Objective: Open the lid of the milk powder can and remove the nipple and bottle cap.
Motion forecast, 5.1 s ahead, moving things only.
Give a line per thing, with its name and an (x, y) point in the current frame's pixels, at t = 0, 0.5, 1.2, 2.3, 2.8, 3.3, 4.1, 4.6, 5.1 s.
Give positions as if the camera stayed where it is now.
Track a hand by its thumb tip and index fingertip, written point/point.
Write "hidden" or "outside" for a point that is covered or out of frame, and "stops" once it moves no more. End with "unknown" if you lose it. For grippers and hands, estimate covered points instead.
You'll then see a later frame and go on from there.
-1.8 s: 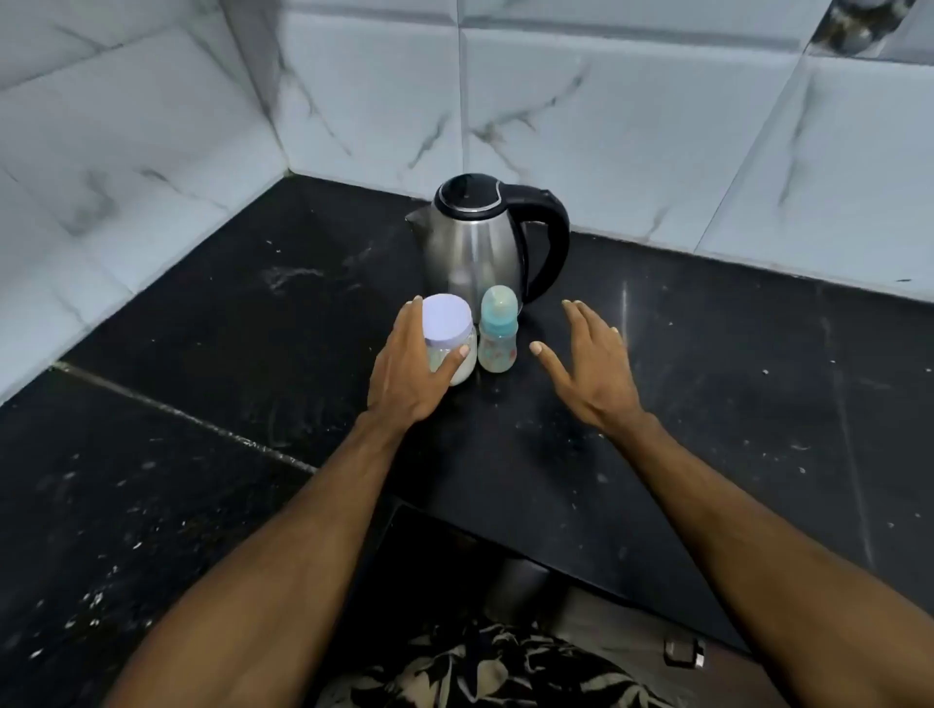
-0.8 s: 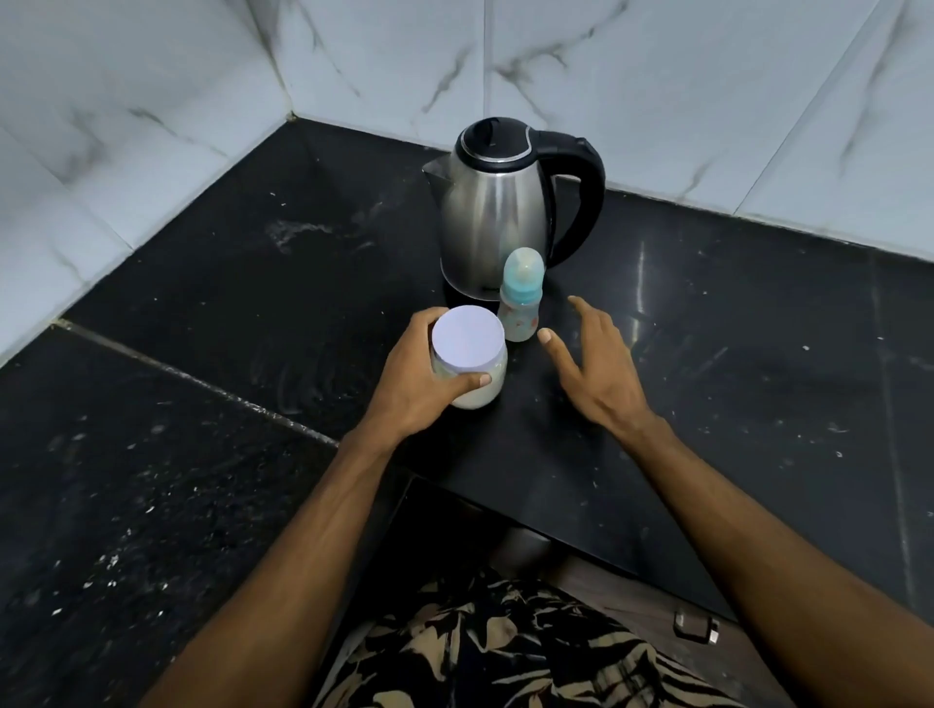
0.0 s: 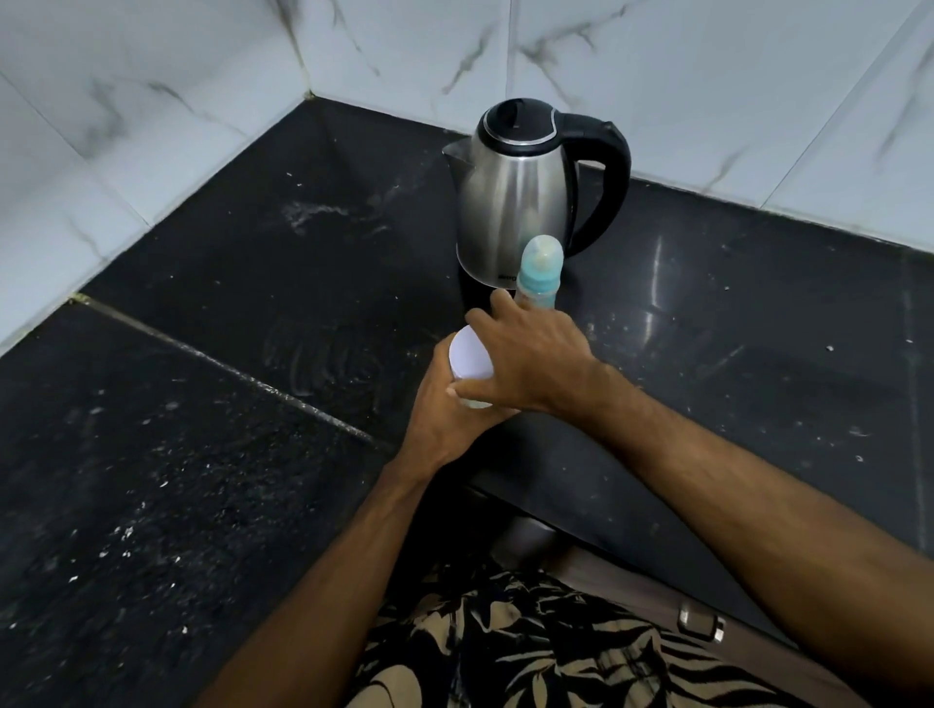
left hand: (526, 408)/(480, 335) (523, 406)/(478, 331) (514, 411)/(477, 358) (511, 411)/(479, 339) (503, 412)/(468, 353) (512, 405)/(484, 368) (515, 420)/(484, 341) (477, 438)/(474, 401) (501, 419)/(470, 348)
right hand: (449, 384)/(472, 317) (456, 392)/(470, 333) (486, 402)/(439, 350) (470, 394)/(455, 310) (469, 398)/(455, 323) (473, 399)/(453, 326) (462, 390)/(461, 315) (473, 406)/(441, 336) (466, 402)/(448, 320)

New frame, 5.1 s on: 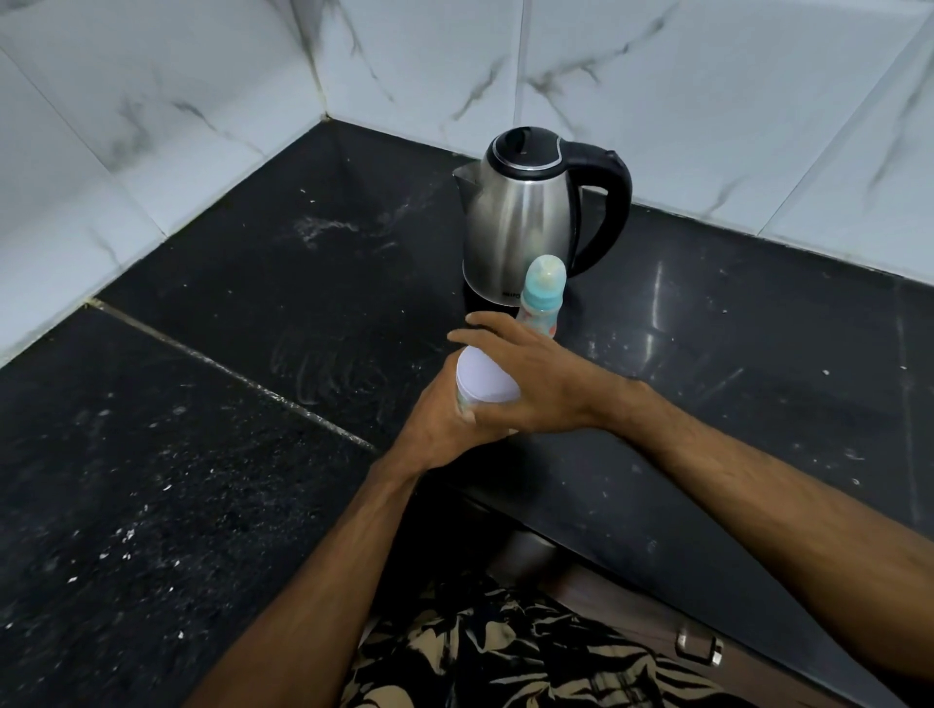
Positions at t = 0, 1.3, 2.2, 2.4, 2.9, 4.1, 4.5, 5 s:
lavender jar lid: (489, 375) (485, 374) (642, 364) (672, 378) (698, 391) (709, 388) stops
clear baby bottle: (537, 321) (537, 321) (537, 321) (537, 321) (537, 321) (537, 321) (538, 324) (601, 354)
translucent bottle cap: (546, 276) (546, 276) (546, 276) (546, 276) (546, 276) (546, 276) (544, 275) (616, 308)
bottle nipple with teal ring: (541, 296) (541, 296) (541, 296) (541, 296) (541, 296) (541, 296) (542, 296) (606, 327)
left hand: (503, 432)/(474, 362) (519, 429)/(493, 351) (526, 439)/(495, 354) (518, 431)/(474, 329) (533, 411)/(492, 321) (508, 318)/(492, 286) (527, 301)/(510, 270) (623, 350)/(601, 278)
right hand: (469, 413)/(454, 333) (465, 404)/(468, 332) (613, 382)/(645, 339) (642, 397)/(686, 371) (668, 412)/(712, 376) (559, 325)/(588, 280) (530, 302)/(536, 258) (597, 334)/(596, 290)

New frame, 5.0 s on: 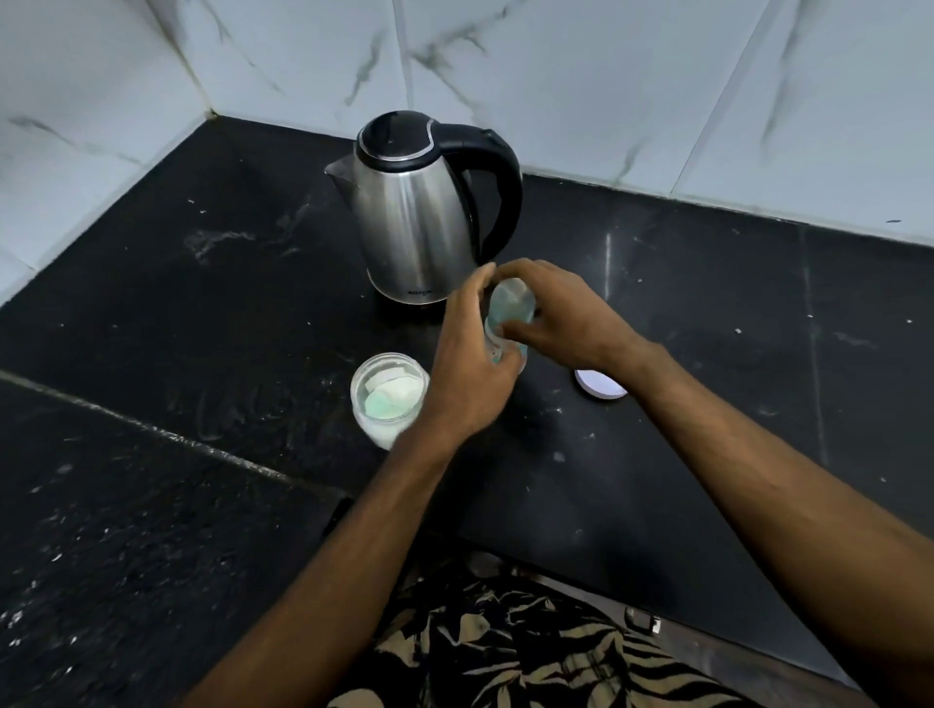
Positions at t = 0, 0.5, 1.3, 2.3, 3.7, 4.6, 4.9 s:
clear baby bottle: (506, 347) (503, 373) stops
translucent bottle cap: (511, 299) (509, 334) (509, 345) (533, 305) (633, 317) stops
bottle nipple with teal ring: (508, 318) (507, 351) (506, 358) (508, 351) stops
left hand: (518, 344)/(488, 271) (537, 372)/(505, 333) (541, 377)/(515, 340) (536, 376)/(513, 342) (536, 379)/(508, 345) (541, 383)/(513, 345) (548, 380)/(516, 346)
right hand: (494, 329)/(490, 282) (488, 363)/(489, 303) (495, 360)/(485, 314) (523, 330)/(533, 286) (636, 321)/(646, 272) (482, 365)/(517, 336) (486, 367)/(517, 335)

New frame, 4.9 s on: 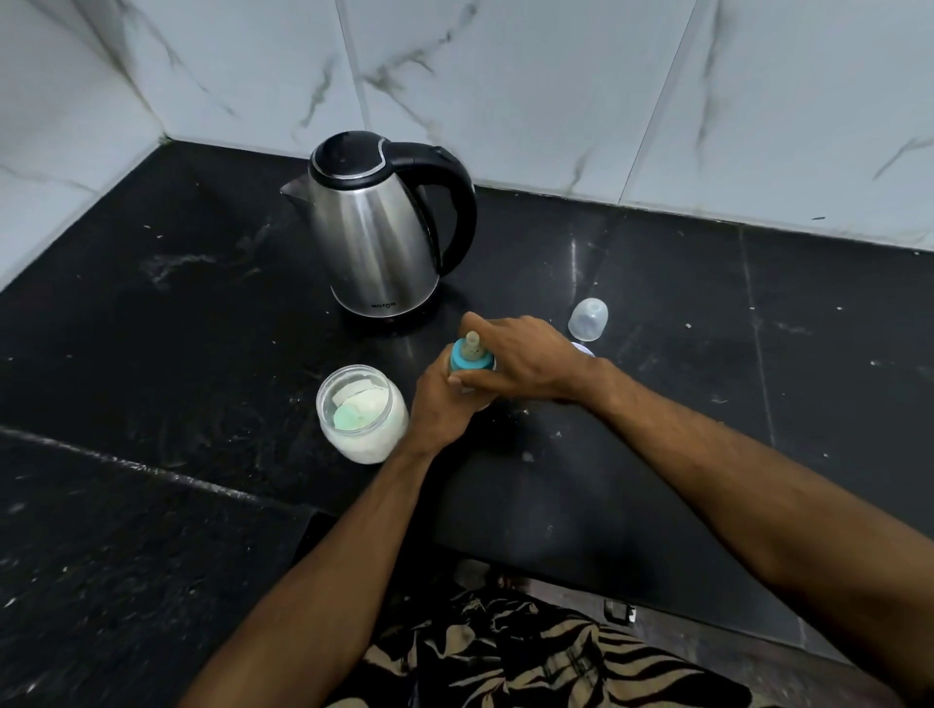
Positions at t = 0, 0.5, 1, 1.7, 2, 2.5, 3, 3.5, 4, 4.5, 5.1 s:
bottle nipple with teal ring: (471, 353) (469, 352) (476, 358) (479, 356) (479, 355) (478, 355) (478, 355) (477, 353) (476, 351) (491, 329) (612, 346)
left hand: (510, 382)/(480, 351) (500, 377)/(473, 354) (494, 400)/(489, 365) (514, 389)/(488, 356) (511, 377)/(490, 354) (507, 379)/(489, 356) (510, 375)/(491, 352) (510, 384)/(495, 347) (513, 381)/(492, 346) (514, 388)/(485, 355) (506, 394)/(483, 359)
right hand: (449, 373)/(478, 341) (441, 357)/(479, 334) (454, 378)/(458, 347) (465, 390)/(466, 329) (466, 381)/(470, 324) (463, 389)/(476, 326) (461, 382)/(476, 323) (464, 378)/(480, 319) (465, 372)/(480, 321) (482, 352)/(498, 301) (590, 356)/(614, 323)

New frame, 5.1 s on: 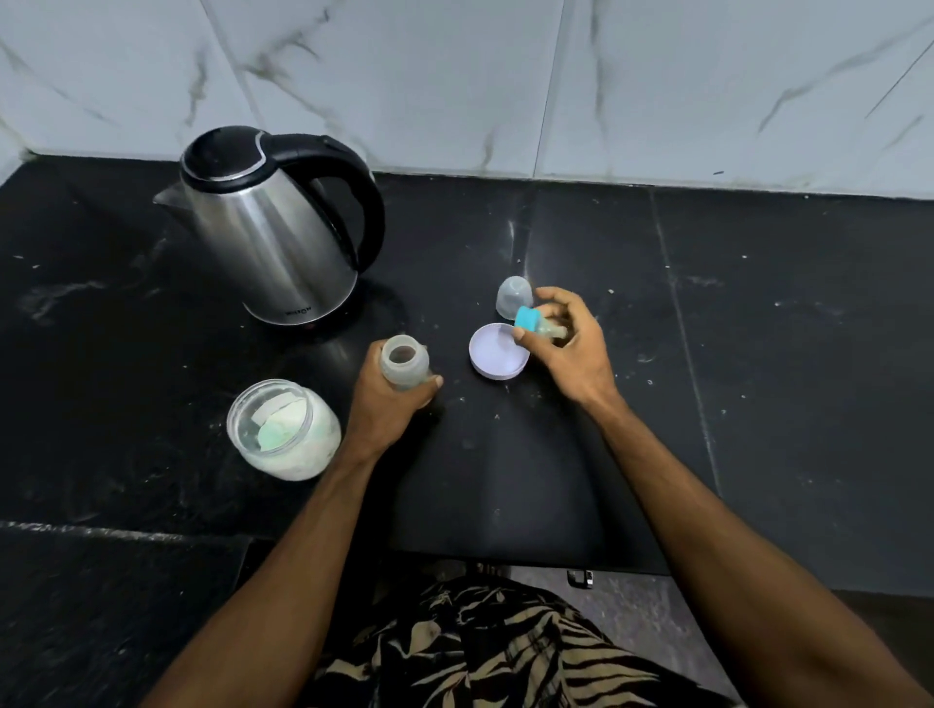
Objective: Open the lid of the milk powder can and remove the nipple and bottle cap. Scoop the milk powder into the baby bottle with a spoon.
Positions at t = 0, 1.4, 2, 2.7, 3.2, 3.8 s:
clear jar of milk powder: (285, 429) (285, 429) (285, 429) (281, 432) (283, 445) (280, 447)
clear baby bottle: (406, 363) (407, 377) (328, 395) stops
bottle nipple with teal ring: (536, 323) (560, 361) stops
left hand: (438, 385)/(410, 353) (452, 396)/(382, 340) (367, 471)/(358, 454) (327, 455)/(262, 394) (336, 468)/(257, 407) (336, 470)/(258, 406)
right hand: (515, 335)/(535, 299) (536, 351)/(565, 307) (382, 433)/(394, 428) (296, 407)/(295, 401) (310, 444)/(314, 444) (304, 430)/(307, 427)

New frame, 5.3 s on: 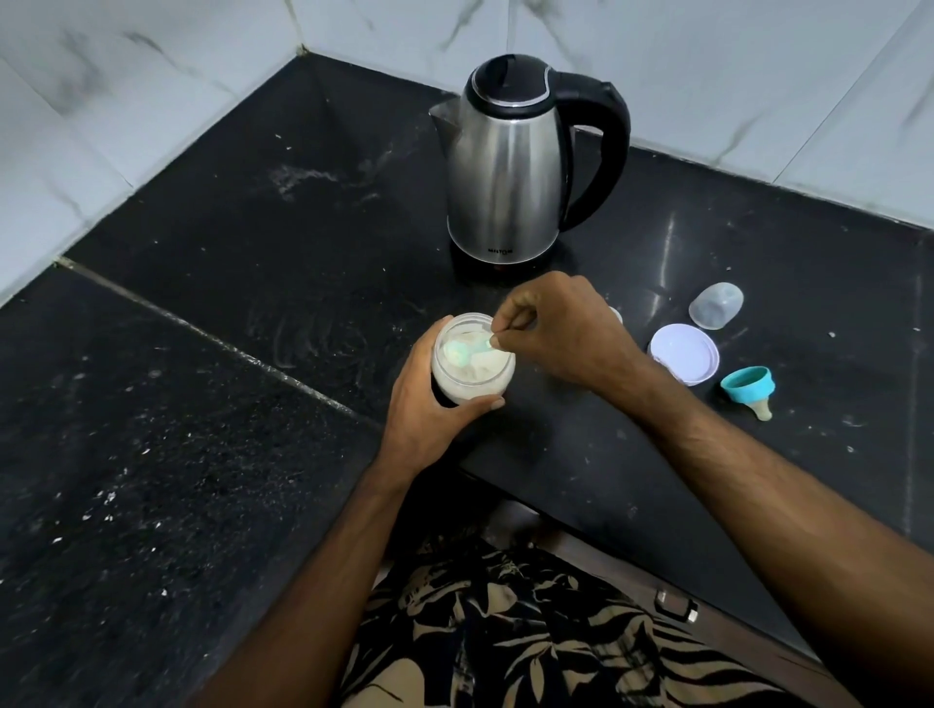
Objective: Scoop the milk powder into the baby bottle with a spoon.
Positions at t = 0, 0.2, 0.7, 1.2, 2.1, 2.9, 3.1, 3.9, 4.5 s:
clear baby bottle: (613, 318) (613, 318) (613, 318) (613, 318) (613, 318) (613, 318) (640, 342) (635, 339) (629, 337)
pale green measuring scoop: (466, 352) (463, 363) (472, 346) (475, 340) (547, 282) (635, 292) (629, 305) (611, 319) (610, 325)
left hand: (503, 399)/(456, 322) (503, 397)/(460, 319) (503, 397)/(460, 318) (503, 395)/(460, 316) (539, 334)/(470, 250) (619, 368)/(561, 300) (613, 364)/(572, 310) (611, 363)/(581, 318) (612, 363)/(579, 317)
right hand: (501, 336)/(498, 336) (490, 353)/(491, 349) (506, 337)/(506, 334) (508, 327)/(512, 325) (592, 269)/(593, 267) (688, 284)/(689, 284) (681, 298)/(683, 294) (643, 304)/(639, 309) (625, 331)/(615, 323)

